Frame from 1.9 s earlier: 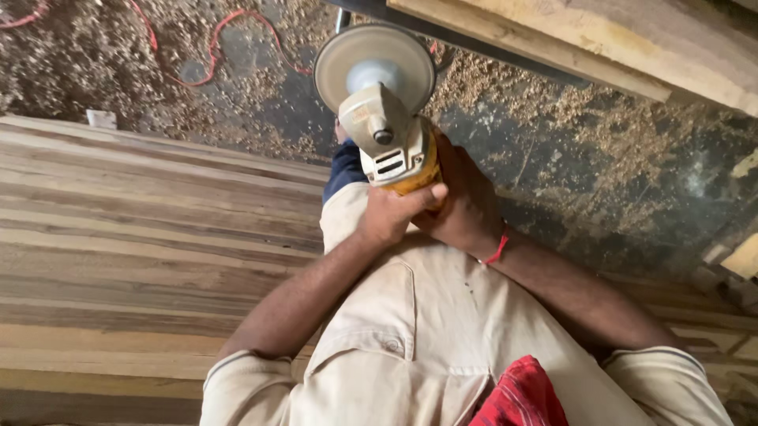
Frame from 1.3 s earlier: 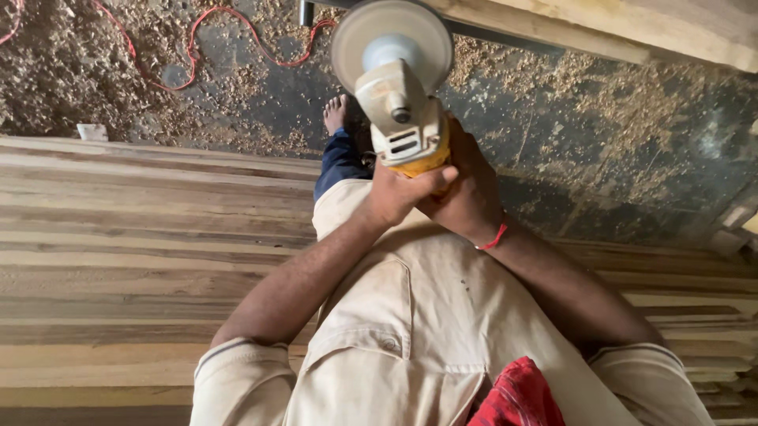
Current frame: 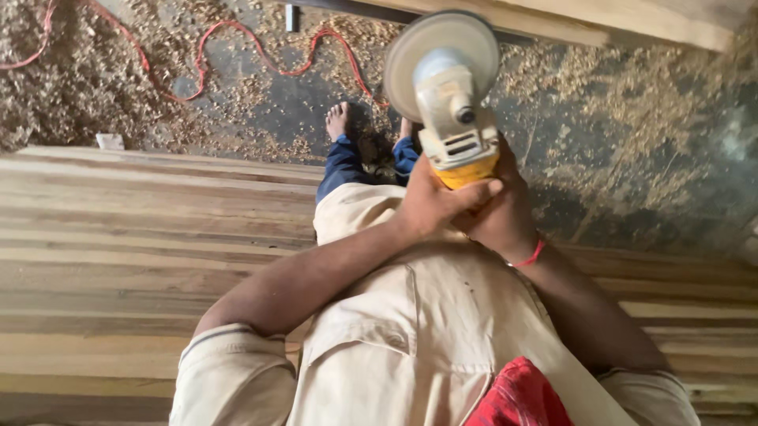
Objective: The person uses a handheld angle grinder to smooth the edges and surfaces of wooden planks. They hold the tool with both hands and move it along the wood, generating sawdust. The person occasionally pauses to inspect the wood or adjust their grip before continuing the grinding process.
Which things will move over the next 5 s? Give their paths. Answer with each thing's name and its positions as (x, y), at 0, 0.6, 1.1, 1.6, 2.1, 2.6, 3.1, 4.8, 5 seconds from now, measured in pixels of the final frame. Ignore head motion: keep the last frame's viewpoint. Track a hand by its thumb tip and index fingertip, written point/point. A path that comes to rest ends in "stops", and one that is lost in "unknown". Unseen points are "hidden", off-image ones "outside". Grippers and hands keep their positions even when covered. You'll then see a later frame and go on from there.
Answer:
left hand: (491, 189)/(482, 149) (383, 153)/(380, 122) (489, 181)/(486, 145) (540, 188)/(531, 128) (450, 166)/(445, 123) (381, 144)/(374, 108) (433, 148)/(435, 108) unknown
right hand: (442, 193)/(462, 140) (347, 167)/(361, 86) (446, 167)/(476, 112) (495, 169)/(529, 134) (396, 161)/(415, 114) (344, 155)/(334, 82) (411, 199)/(422, 82) (725, 281)/(747, 248) (698, 227)/(744, 183)

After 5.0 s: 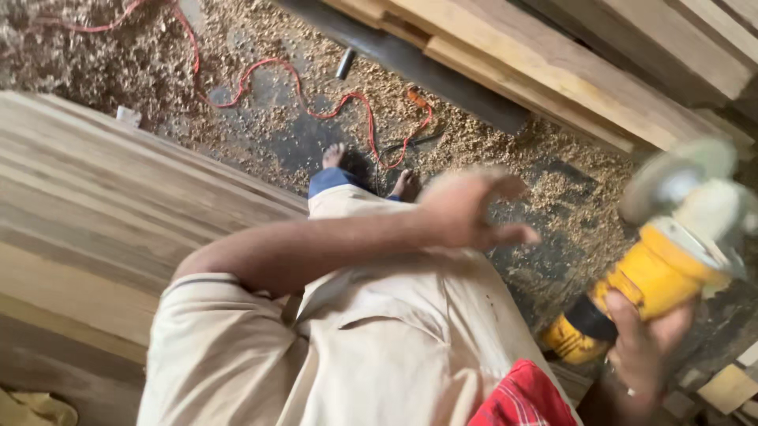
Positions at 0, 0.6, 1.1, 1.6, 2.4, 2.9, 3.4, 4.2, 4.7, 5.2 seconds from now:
left hand: (525, 241)/(515, 185) (321, 121)/(329, 98) (321, 108)/(329, 86) (473, 141)/(473, 121) (487, 169)/(481, 139) (236, 100)/(258, 80) (325, 162)/(325, 131) (449, 181)/(445, 150) (476, 183)/(472, 152) (382, 155)/(381, 130)
right hand: (612, 295)/(645, 267) (321, 176)/(318, 85) (317, 166)/(318, 58) (447, 186)/(470, 92) (449, 206)/(466, 129) (264, 158)/(253, 69) (300, 171)/(296, 97) (417, 184)/(437, 120) (434, 184)/(448, 136) (347, 174)/(339, 102)

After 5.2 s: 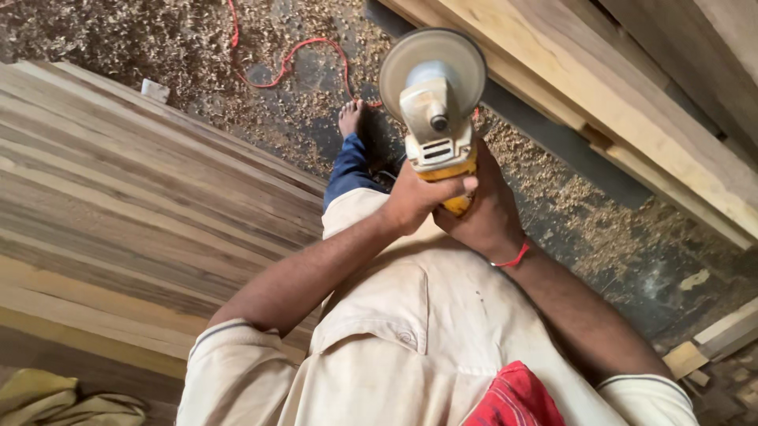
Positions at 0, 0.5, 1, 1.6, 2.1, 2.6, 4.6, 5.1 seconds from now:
left hand: (471, 184)/(468, 153) (370, 145)/(379, 106) (404, 172)/(411, 134) (390, 163)/(402, 124) (470, 195)/(477, 163) (542, 260)/(558, 229) (555, 56)/(594, 1) unknown
right hand: (434, 201)/(455, 129) (357, 173)/(382, 84) (391, 184)/(410, 111) (381, 176)/(400, 104) (445, 198)/(484, 142) (520, 262)/(553, 203) (643, 330)/(681, 316) (616, 335)/(635, 321)

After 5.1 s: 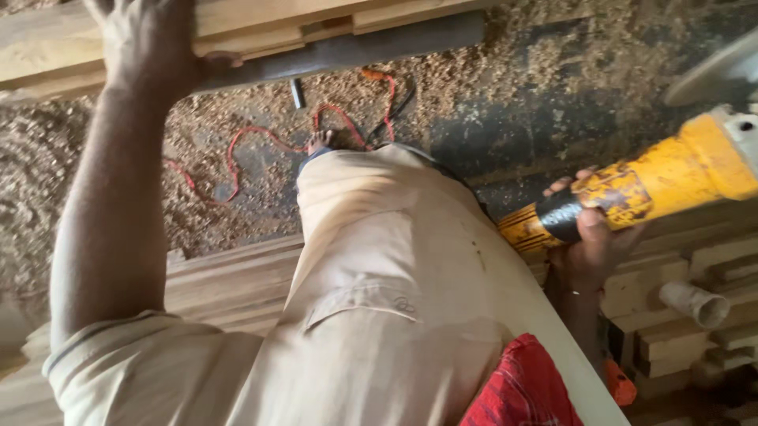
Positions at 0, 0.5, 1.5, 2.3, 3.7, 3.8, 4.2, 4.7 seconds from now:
right hand: (584, 213)/(622, 174) (560, 212)/(602, 178) (561, 203)/(605, 180) (559, 209)/(604, 183) (562, 189)/(607, 163) (562, 187)/(607, 160) (558, 190)/(607, 165) (554, 184)/(584, 154)

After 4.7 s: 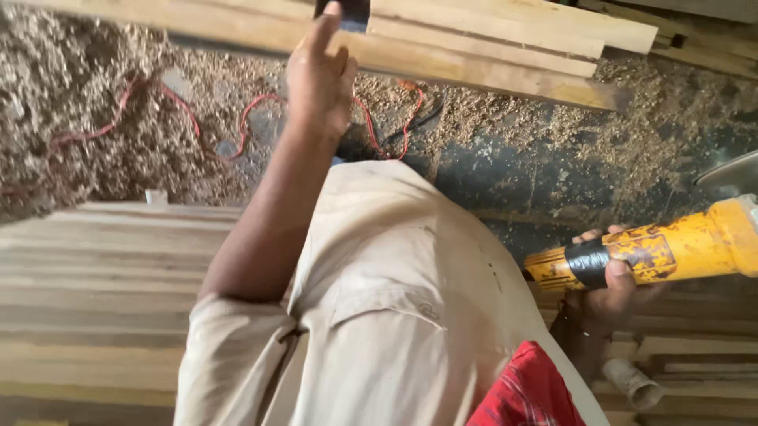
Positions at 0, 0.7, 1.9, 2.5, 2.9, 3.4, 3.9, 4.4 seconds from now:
left hand: (327, 18)/(323, 13) (318, 159)/(328, 134) (281, 147)/(277, 125) (293, 153)/(288, 130) (330, 152)/(324, 128) (457, 180)/(445, 154) (259, 147)/(259, 123) (228, 155)/(226, 132)
right hand: (613, 264)/(646, 236) (312, 198)/(296, 125) (286, 198)/(276, 106) (290, 201)/(285, 114) (317, 197)/(330, 111) (412, 213)/(434, 148) (265, 198)/(256, 107) (234, 205)/(218, 110)

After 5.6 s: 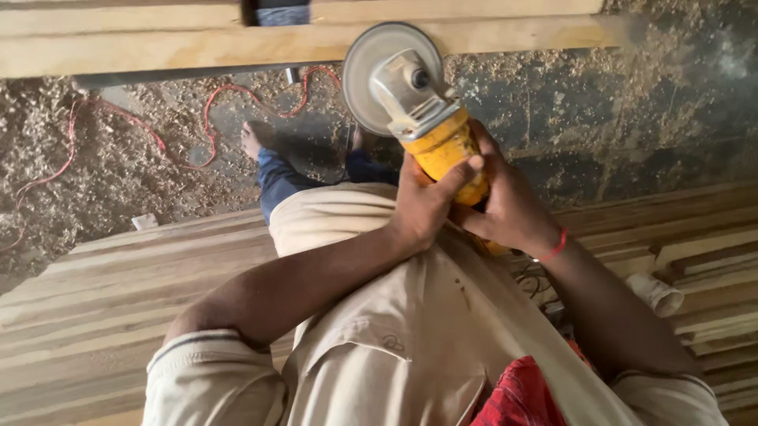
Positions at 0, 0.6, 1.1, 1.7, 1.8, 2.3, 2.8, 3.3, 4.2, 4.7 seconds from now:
left hand: (473, 163)/(458, 136) (694, 128)/(661, 105) (532, 152)/(520, 118) (443, 158)/(430, 128) (489, 159)/(475, 126) (623, 154)/(586, 120) (468, 167)/(447, 134) (280, 179)/(275, 151) (579, 148)/(555, 115) (627, 156)/(589, 120)
right hand: (444, 209)/(469, 115) (634, 156)/(682, 93) (500, 194)/(537, 110) (417, 207)/(440, 111) (455, 205)/(489, 116) (560, 187)/(606, 118) (435, 213)/(459, 122) (286, 229)/(265, 134) (528, 186)/(583, 108) (566, 183)/(632, 114)

